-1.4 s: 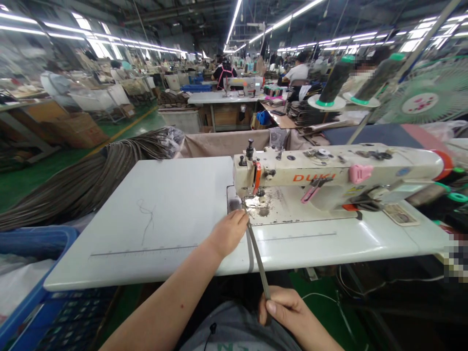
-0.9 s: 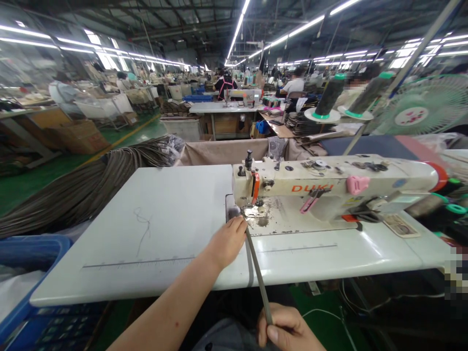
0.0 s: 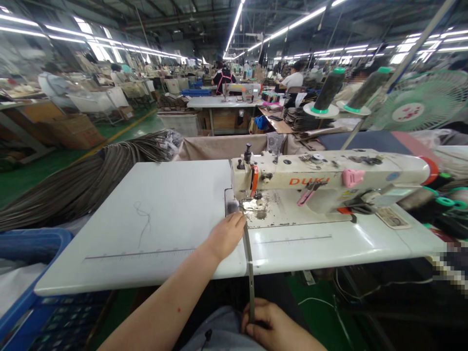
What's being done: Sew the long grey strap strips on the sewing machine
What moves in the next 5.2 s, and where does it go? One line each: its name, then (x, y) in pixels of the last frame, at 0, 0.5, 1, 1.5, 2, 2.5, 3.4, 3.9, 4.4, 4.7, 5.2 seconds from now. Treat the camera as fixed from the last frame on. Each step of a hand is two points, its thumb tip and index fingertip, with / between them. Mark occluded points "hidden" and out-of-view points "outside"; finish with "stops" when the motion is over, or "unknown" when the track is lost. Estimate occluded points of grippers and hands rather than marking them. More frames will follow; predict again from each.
long grey strap strip: (251, 272) (267, 266) (256, 271) (257, 267) (255, 263) (255, 267) (257, 269) (257, 266) (257, 268) (256, 266) (257, 270)
right hand: (245, 329)/(243, 336) (276, 308)/(266, 326) (257, 310)/(254, 336) (261, 316)/(258, 335) (258, 286)/(248, 286) (251, 303)/(246, 314) (262, 301)/(256, 322) (261, 304)/(258, 333) (257, 308)/(257, 322) (263, 290)/(249, 297) (254, 317)/(248, 329)

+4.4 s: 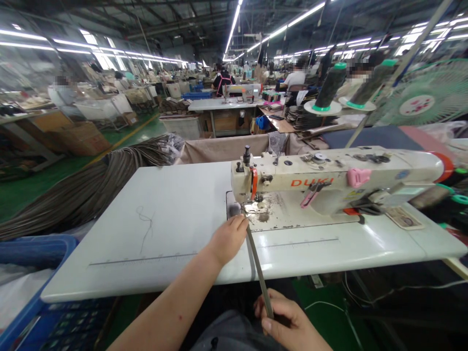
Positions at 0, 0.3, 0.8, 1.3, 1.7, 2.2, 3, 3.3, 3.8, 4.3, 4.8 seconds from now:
right hand: (260, 317)/(261, 331) (266, 297)/(252, 304) (257, 327)/(251, 339) (260, 345)/outside (262, 334)/outside (263, 304)/(254, 305) outside (267, 334)/outside (270, 325)/(258, 339) (275, 317)/(253, 296) (271, 315)/(247, 317)

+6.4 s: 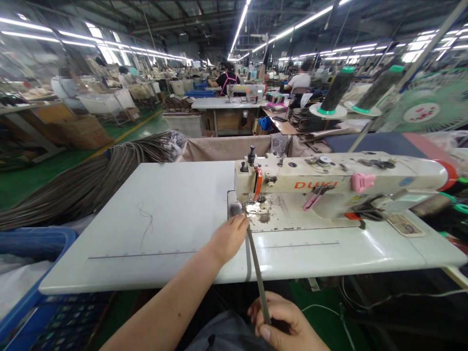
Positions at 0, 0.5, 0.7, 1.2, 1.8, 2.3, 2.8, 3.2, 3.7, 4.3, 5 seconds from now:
long grey strap strip: (258, 273) (251, 277) (257, 270) (255, 275) (258, 278) (255, 264) (252, 263) (253, 266) (252, 275) stops
left hand: (244, 229)/(249, 222) (244, 228)/(249, 223) (244, 229)/(248, 224) (244, 228)/(248, 223) (244, 228)/(250, 221) (244, 228)/(249, 222) (247, 233)/(249, 226) (245, 280)/(254, 279) (248, 300)/(247, 309) (251, 300)/(251, 302) (263, 319)/(260, 286)
right hand: (260, 330)/(256, 335) (242, 339)/(242, 346) (249, 318)/(246, 330) (252, 329)/(252, 343) (262, 336)/outside (257, 295)/(248, 291) (249, 304)/(247, 290) (251, 296)/(245, 284) (253, 299)/(245, 282) (254, 297)/(244, 280) (262, 290)/(246, 278)

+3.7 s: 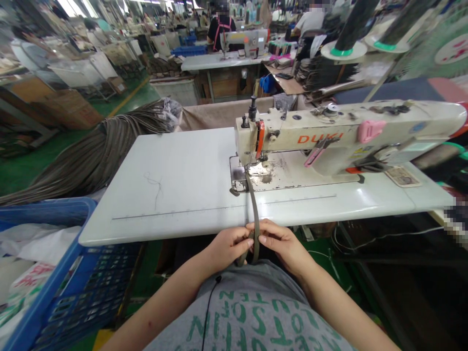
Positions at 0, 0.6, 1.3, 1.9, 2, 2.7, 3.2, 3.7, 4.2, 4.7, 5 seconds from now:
left hand: (254, 240)/(253, 247) (256, 240)/(257, 242) (266, 250)/(264, 231) (263, 255)/(262, 241) (259, 243)/(258, 241) (262, 245)/(256, 239) (257, 233)/(259, 237) (261, 227)/(259, 236) (262, 244)/(269, 225) (268, 239)/(267, 220) (264, 236)/(267, 235)
right hand: (258, 237)/(251, 226) (259, 237)/(250, 225) (266, 233)/(252, 225) (267, 238)/(264, 234) (268, 238)/(263, 234) (263, 233)/(261, 232) (265, 231)/(260, 230) (263, 232)/(260, 233) (262, 232)/(259, 229) (260, 241)/(266, 240) (268, 234)/(260, 238)

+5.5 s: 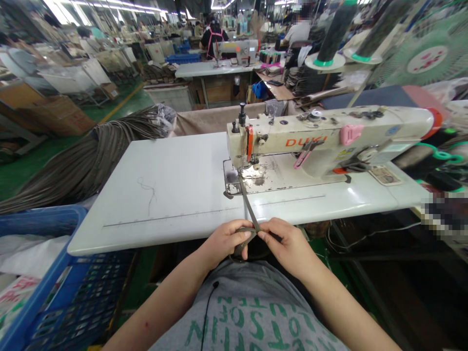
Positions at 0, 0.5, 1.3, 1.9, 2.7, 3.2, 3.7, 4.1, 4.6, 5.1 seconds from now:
left hand: (253, 230)/(256, 230) (251, 230)/(255, 242) (256, 236)/(258, 240) (252, 228)/(250, 237) (249, 228)/(248, 235) (247, 228)/(249, 231) (249, 228)/(250, 235) (248, 228)/(250, 233) (251, 240)/(252, 231) (239, 230)/(251, 223)
right hand: (259, 231)/(252, 233) (257, 233)/(250, 234) (256, 225)/(251, 227) (254, 226)/(254, 227) (255, 226)/(254, 227) (255, 225)/(254, 225) (256, 225)/(256, 227) (255, 225)/(254, 227) stops

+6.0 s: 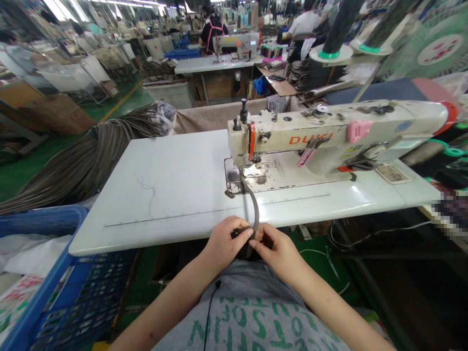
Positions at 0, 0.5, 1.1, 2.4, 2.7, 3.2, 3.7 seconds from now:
left hand: (249, 229)/(247, 234) (249, 229)/(249, 232) (255, 231)/(254, 233) (256, 237)/(250, 231) (254, 234)/(250, 227) (250, 230)/(248, 228) (251, 231)/(248, 227)
right hand: (250, 240)/(258, 242) (265, 232)/(262, 236) (263, 231)/(264, 236) (263, 227)/(262, 234) (268, 224)/(262, 228) (266, 222)/(260, 225) (268, 222)/(260, 223)

